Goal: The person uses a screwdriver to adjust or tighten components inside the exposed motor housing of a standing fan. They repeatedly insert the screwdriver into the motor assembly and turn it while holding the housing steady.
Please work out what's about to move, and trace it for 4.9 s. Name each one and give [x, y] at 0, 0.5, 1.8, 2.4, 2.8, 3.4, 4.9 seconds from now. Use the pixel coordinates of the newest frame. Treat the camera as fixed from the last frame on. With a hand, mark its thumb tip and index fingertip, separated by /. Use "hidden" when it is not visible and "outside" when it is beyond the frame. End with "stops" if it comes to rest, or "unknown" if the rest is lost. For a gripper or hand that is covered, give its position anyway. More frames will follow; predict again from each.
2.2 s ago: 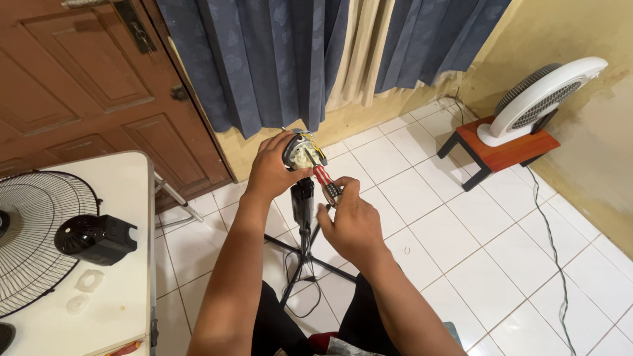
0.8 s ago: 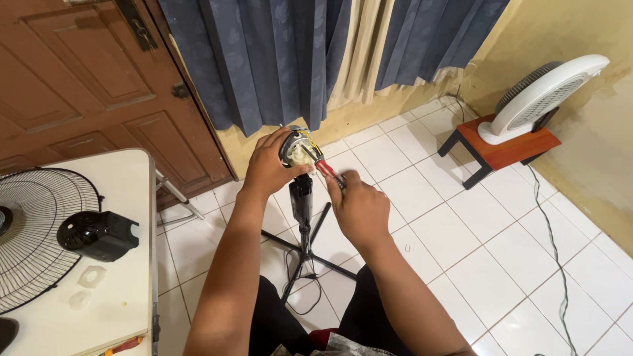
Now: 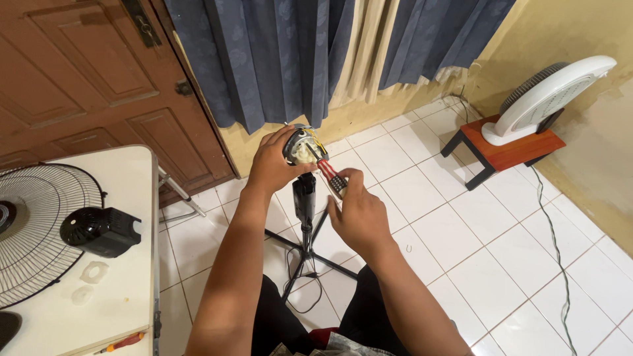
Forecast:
right hand: [328, 196]/[343, 174] [318, 197]/[344, 170] [329, 191]/[349, 181] [333, 183]/[350, 175] stops

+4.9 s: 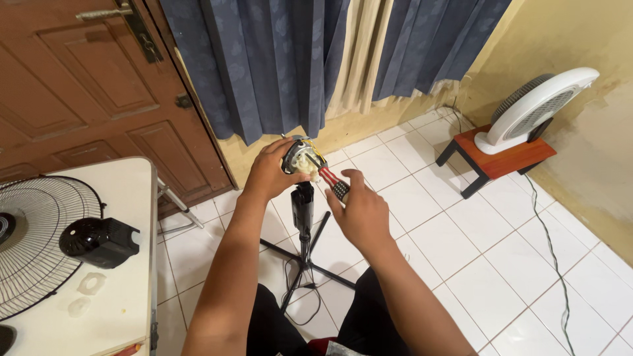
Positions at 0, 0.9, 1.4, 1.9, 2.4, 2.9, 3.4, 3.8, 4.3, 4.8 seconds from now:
red-and-white striped screwdriver: [328, 177] [330, 174] [329, 176] [338, 179] [301, 209] [206, 258] [156, 313] [139, 338] [143, 349] [160, 321]
small silver screw: hidden hidden hidden hidden outside outside outside outside outside [104, 343]
left hand: [308, 181]/[294, 141] [311, 179]/[297, 140] [310, 179]/[297, 140] [310, 180]/[291, 137] [261, 215]/[245, 191] [168, 301]/[153, 289] outside outside outside [89, 351]/[96, 340]
right hand: [329, 193]/[346, 177] [330, 188]/[343, 180] [327, 189]/[341, 178] [340, 195]/[353, 182] [313, 222]/[311, 215] [218, 274]/[205, 258] [171, 324]/[160, 314] [152, 349]/[143, 338] outside/[149, 349] [173, 334]/[165, 320]

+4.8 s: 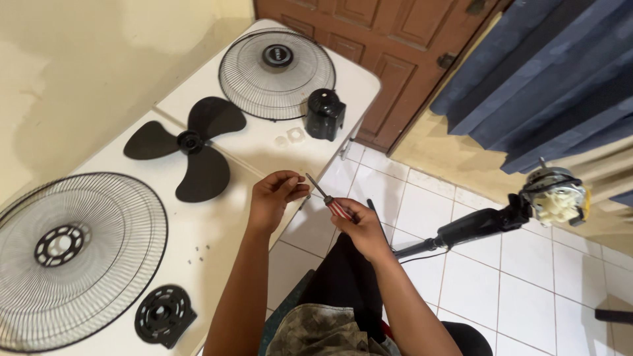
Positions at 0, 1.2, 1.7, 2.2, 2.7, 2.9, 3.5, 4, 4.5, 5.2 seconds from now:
red-and-white striped screwdriver: [331, 203] [464, 239] [515, 277] [533, 291] [522, 275] [524, 269] [520, 260] [520, 255] [522, 253] [528, 250]
small silver screw: [302, 183] [430, 199] [477, 232] [502, 244] [505, 228] [505, 223] [508, 222] hidden hidden hidden
left hand: [292, 179]/[298, 176] [426, 193]/[429, 195] [478, 226]/[478, 230] [503, 237]/[506, 239] [500, 227]/[506, 224] [502, 223]/[505, 217] [503, 219]/[504, 215] [499, 214]/[500, 210] [503, 214]/[502, 211] [542, 210]/[556, 172]
right hand: [333, 219]/[333, 205] [460, 251]/[470, 233] [512, 294]/[528, 276] [524, 301]/[543, 288] [513, 287]/[531, 279] [511, 281]/[535, 271] [506, 275]/[529, 260] [506, 269]/[528, 254] [510, 267]/[531, 251] [518, 261]/[537, 253]

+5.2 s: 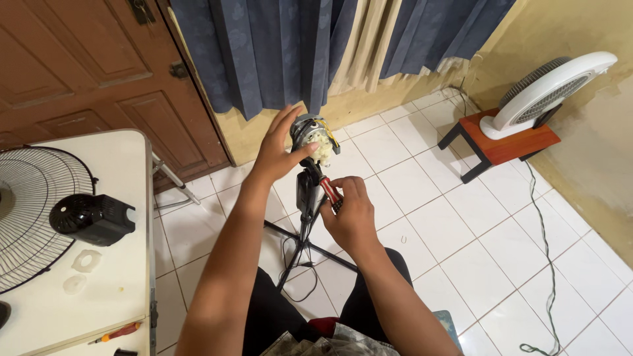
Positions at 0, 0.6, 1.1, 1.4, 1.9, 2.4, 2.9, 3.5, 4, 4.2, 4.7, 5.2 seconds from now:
red-and-white striped screwdriver: [327, 187] [342, 180] [342, 180] [338, 177] [339, 175] [337, 179] [334, 182] [337, 184] [337, 182] [338, 181] [340, 178] [344, 175]
left hand: [315, 146]/[300, 109] [326, 145]/[316, 120] [324, 145]/[315, 119] [322, 143]/[312, 118] [316, 142]/[306, 114] stops
right hand: [329, 201]/[334, 185] [345, 192]/[348, 180] [348, 195]/[357, 179] [348, 184]/[357, 182] [347, 187]/[362, 186] [343, 194]/[361, 190] [337, 199]/[359, 186] [338, 207]/[361, 183] [335, 206]/[363, 183] [342, 197]/[363, 187] [345, 193]/[363, 190] [352, 185]/[369, 192]

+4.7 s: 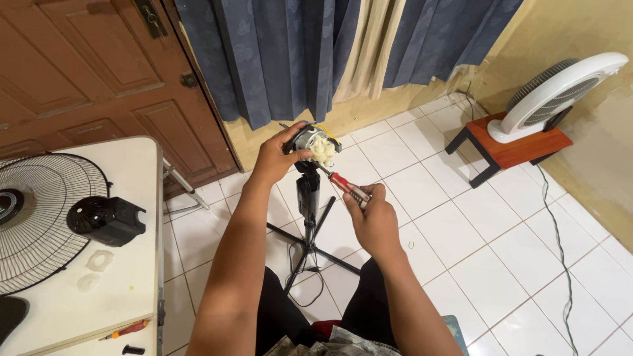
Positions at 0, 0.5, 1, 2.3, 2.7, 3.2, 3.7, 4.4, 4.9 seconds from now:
right hand: [345, 196]/[363, 192] [352, 188]/[370, 194] [354, 184]/[366, 192] [348, 190]/[364, 195] [351, 192]/[367, 185] [344, 194]/[362, 189] [348, 188]/[362, 194] [340, 199]/[365, 182] [339, 200]/[364, 184]

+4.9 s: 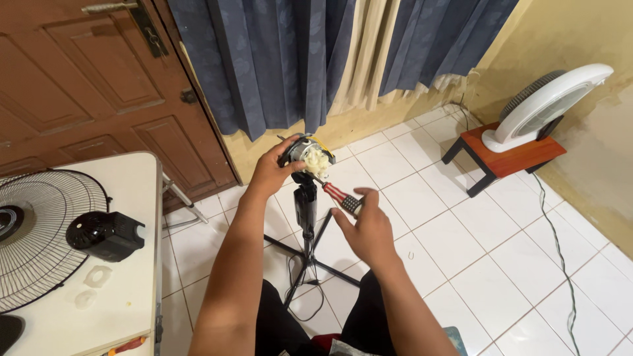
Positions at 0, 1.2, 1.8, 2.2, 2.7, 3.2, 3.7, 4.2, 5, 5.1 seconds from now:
right hand: [335, 210]/[359, 194] [336, 205]/[354, 195] [336, 206]/[352, 205] [337, 202]/[349, 198] [334, 203]/[342, 197] [334, 200]/[342, 191] [332, 203]/[340, 193] [331, 207]/[338, 194] [332, 200]/[334, 187] [334, 196]/[336, 182]

